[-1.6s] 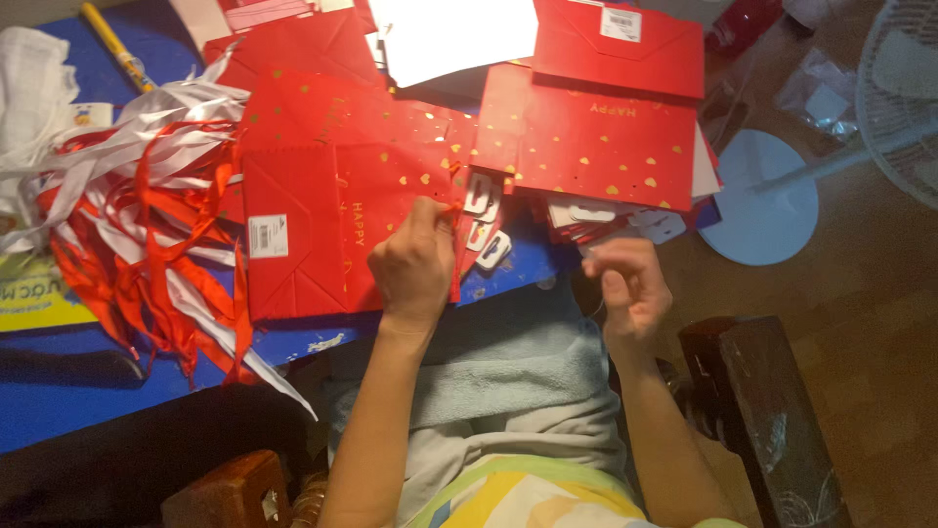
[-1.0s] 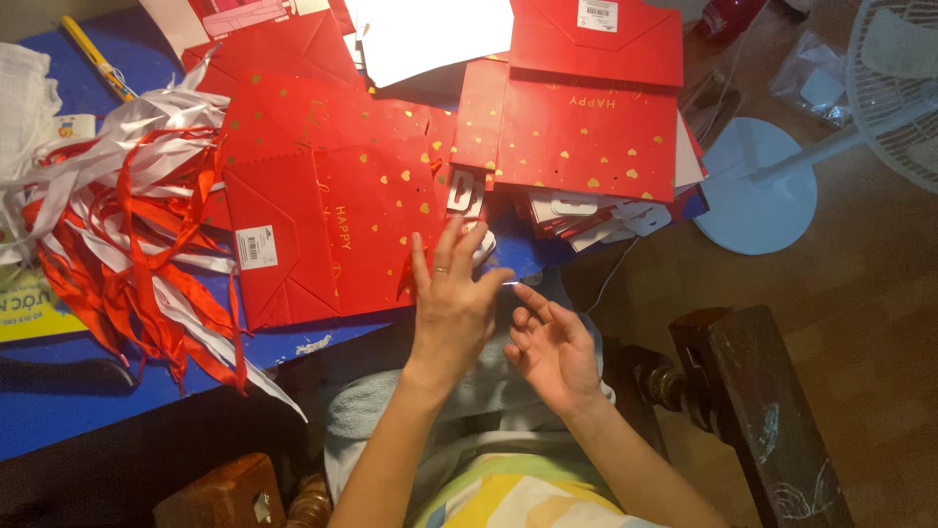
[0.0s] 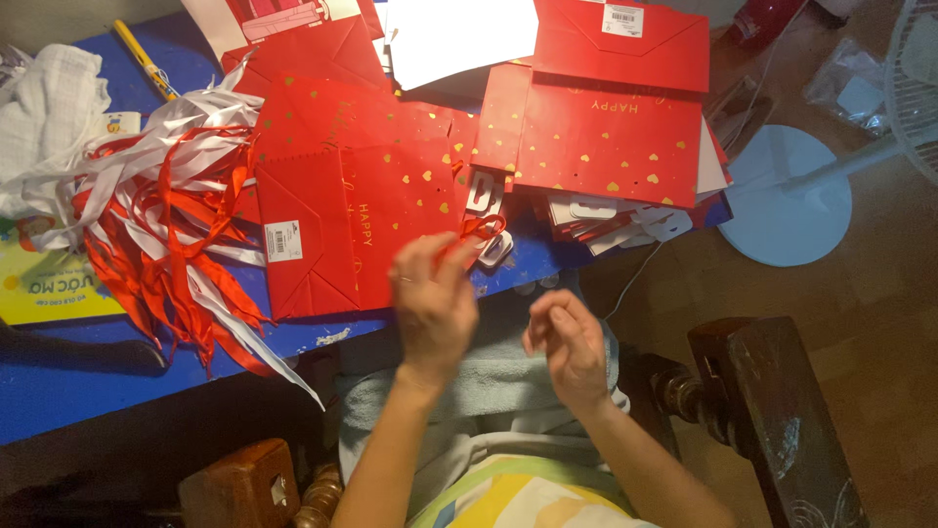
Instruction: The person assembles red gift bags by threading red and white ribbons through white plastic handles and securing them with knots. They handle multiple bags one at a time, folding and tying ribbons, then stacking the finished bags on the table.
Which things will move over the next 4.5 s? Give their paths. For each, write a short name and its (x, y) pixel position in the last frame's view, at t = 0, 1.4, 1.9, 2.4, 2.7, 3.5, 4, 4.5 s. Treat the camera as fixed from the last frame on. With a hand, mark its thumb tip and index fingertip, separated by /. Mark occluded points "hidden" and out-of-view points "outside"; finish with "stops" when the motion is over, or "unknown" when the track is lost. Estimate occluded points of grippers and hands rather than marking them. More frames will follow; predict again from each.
red ribbon handle: (472, 232) (437, 244) (456, 244) (472, 261) (469, 259) (431, 255) (428, 259) (438, 257)
left hand: (462, 272)/(469, 242) (419, 256)/(416, 240) (425, 259)/(418, 239) (450, 262)/(444, 242) (446, 260)/(434, 262) (417, 252)/(412, 257) (439, 257)/(419, 234) (428, 255)/(425, 250)
right hand: (557, 312)/(538, 312) (448, 231)/(436, 211) (586, 166)/(608, 88) (495, 236)/(486, 209) (487, 234)/(475, 217) (448, 258)/(450, 252) stops

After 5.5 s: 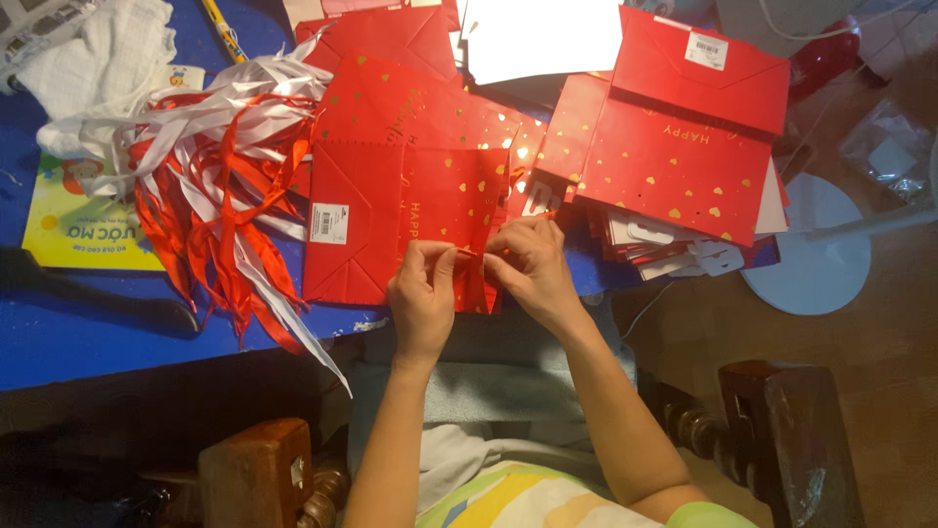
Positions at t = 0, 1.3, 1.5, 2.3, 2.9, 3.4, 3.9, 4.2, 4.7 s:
left hand: (452, 247)/(450, 251) (459, 261)/(461, 244) (465, 264)/(480, 244) (477, 268)/(477, 247) (465, 254)/(460, 255) (475, 263)/(467, 252) (458, 252)/(454, 254) (447, 247)/(443, 249) (468, 255)/(463, 251)

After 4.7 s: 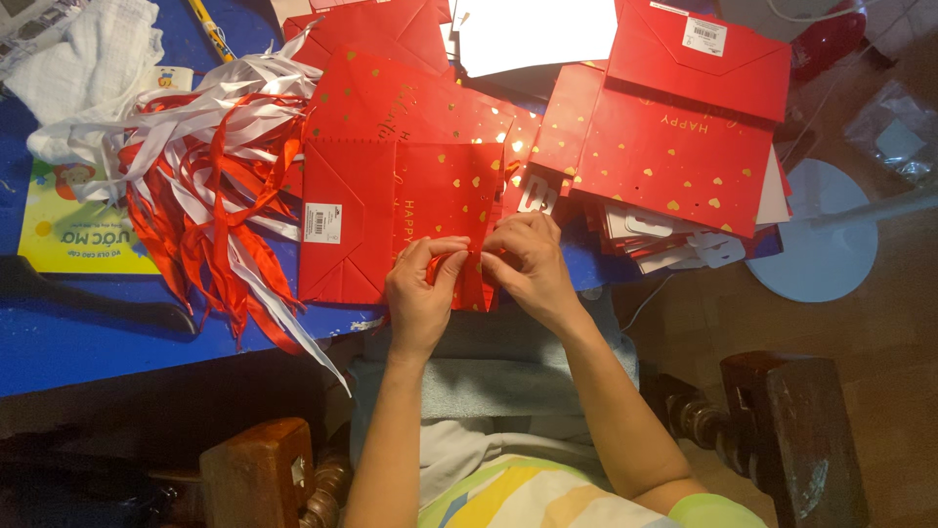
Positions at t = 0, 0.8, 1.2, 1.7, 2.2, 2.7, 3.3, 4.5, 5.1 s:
red ribbon handle: (451, 260) (436, 265) (437, 268) (437, 267) (430, 276) (434, 280) (436, 280) (443, 277) (451, 276)
right hand: (482, 262)/(487, 252) (483, 261)/(486, 251) (484, 260)/(485, 250) (483, 261)/(486, 250) (481, 260)/(484, 250) (481, 261)/(484, 249) (488, 261)/(488, 247) (494, 247)/(500, 223) (499, 246)/(505, 202)

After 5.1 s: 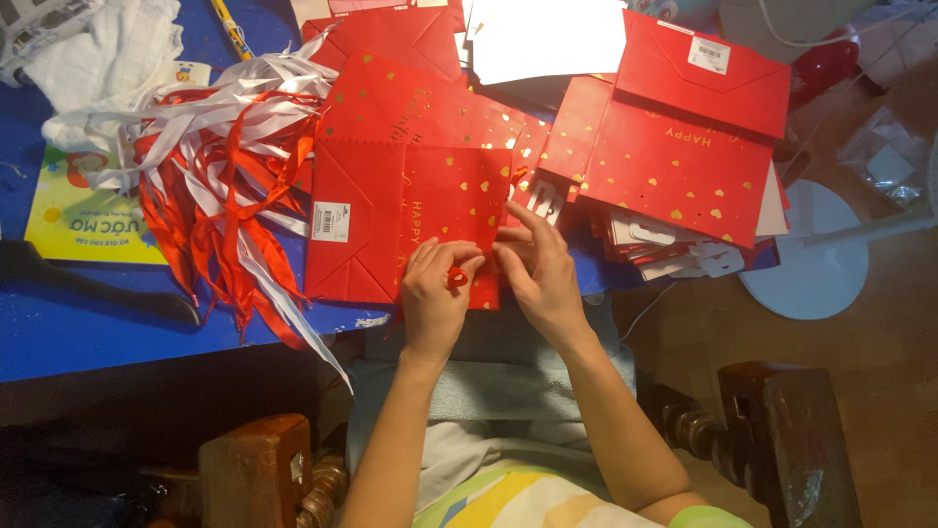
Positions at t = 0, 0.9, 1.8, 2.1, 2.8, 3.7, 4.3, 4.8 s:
red gift bag with gold hearts: (409, 224) (413, 229) (413, 229) (414, 227) (420, 175) (492, 182) (474, 152) (444, 150)
red ribbon handle: (456, 277) (384, 282) (254, 122) stops
left hand: (479, 258)/(471, 252) (410, 261)/(407, 252) (404, 257)/(393, 224) (516, 270)/(463, 212) (443, 228)/(441, 211) (450, 179)/(460, 138) (365, 150)/(377, 109) (496, 249)/(465, 216)
right hand: (503, 250)/(509, 208) (440, 248)/(429, 248) (428, 171)/(411, 138) (499, 203)/(486, 186) (481, 249)/(463, 237) (463, 195)/(453, 188) (581, 235)/(577, 231) (659, 205)/(649, 206)

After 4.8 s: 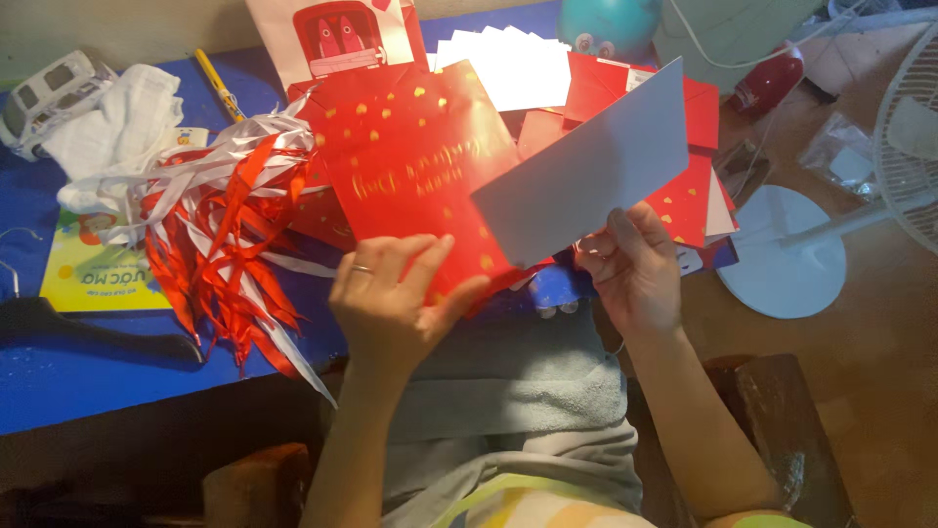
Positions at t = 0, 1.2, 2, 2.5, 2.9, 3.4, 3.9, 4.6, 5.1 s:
red gift bag with gold hearts: (418, 183) (426, 220) (408, 223) (417, 222) (434, 229) (435, 257) (437, 270) (433, 267) (474, 220)
white cardboard insert: (586, 164) (567, 143) (490, 67) (494, 83) (507, 81) stops
left hand: (474, 268)/(442, 240) (558, 247)/(556, 230) (546, 207)/(550, 192) (540, 214)/(538, 198) (361, 197)/(318, 154) (372, 233)/(333, 196) (392, 272)/(374, 250) (401, 281)/(395, 256) (440, 270)/(433, 240)
right hand: (624, 217)/(615, 218) (568, 185)/(598, 91) (483, 10)/outside (475, 117)/(467, 105) (439, 141)/(431, 79) (480, 192)/(468, 130) (492, 222)/(476, 208) (479, 260)/(470, 222) (555, 222)/(543, 175)

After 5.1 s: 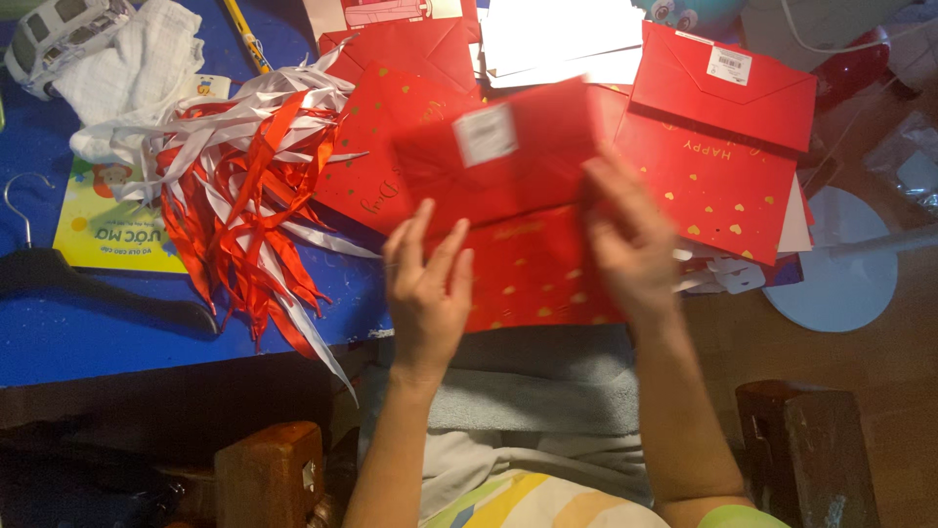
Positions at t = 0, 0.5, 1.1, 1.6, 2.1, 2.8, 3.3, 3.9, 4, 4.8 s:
red gift bag with gold hearts: (510, 205) (705, 155) stops
red gift bag with gold hearts: (388, 139) (388, 139) (410, 163) (397, 194) (404, 240) stops
left hand: (467, 255)/(463, 224) (556, 260)/(564, 234) (501, 208)/(478, 213) (484, 239)/(471, 245) (494, 256)/(476, 251) (486, 225)/(480, 227) (479, 229)/(474, 227) (484, 226)/(474, 216) (484, 227)/(477, 218) (468, 228)/(471, 223)
right hand: (597, 216)/(591, 163) (809, 159)/(841, 114) (512, 229)/(511, 191) (515, 241)/(511, 207) (512, 236)/(513, 203) (503, 227)/(499, 212) (501, 226)/(495, 216) (526, 210)/(516, 201) (517, 216)/(506, 207) (480, 230)/(488, 232)

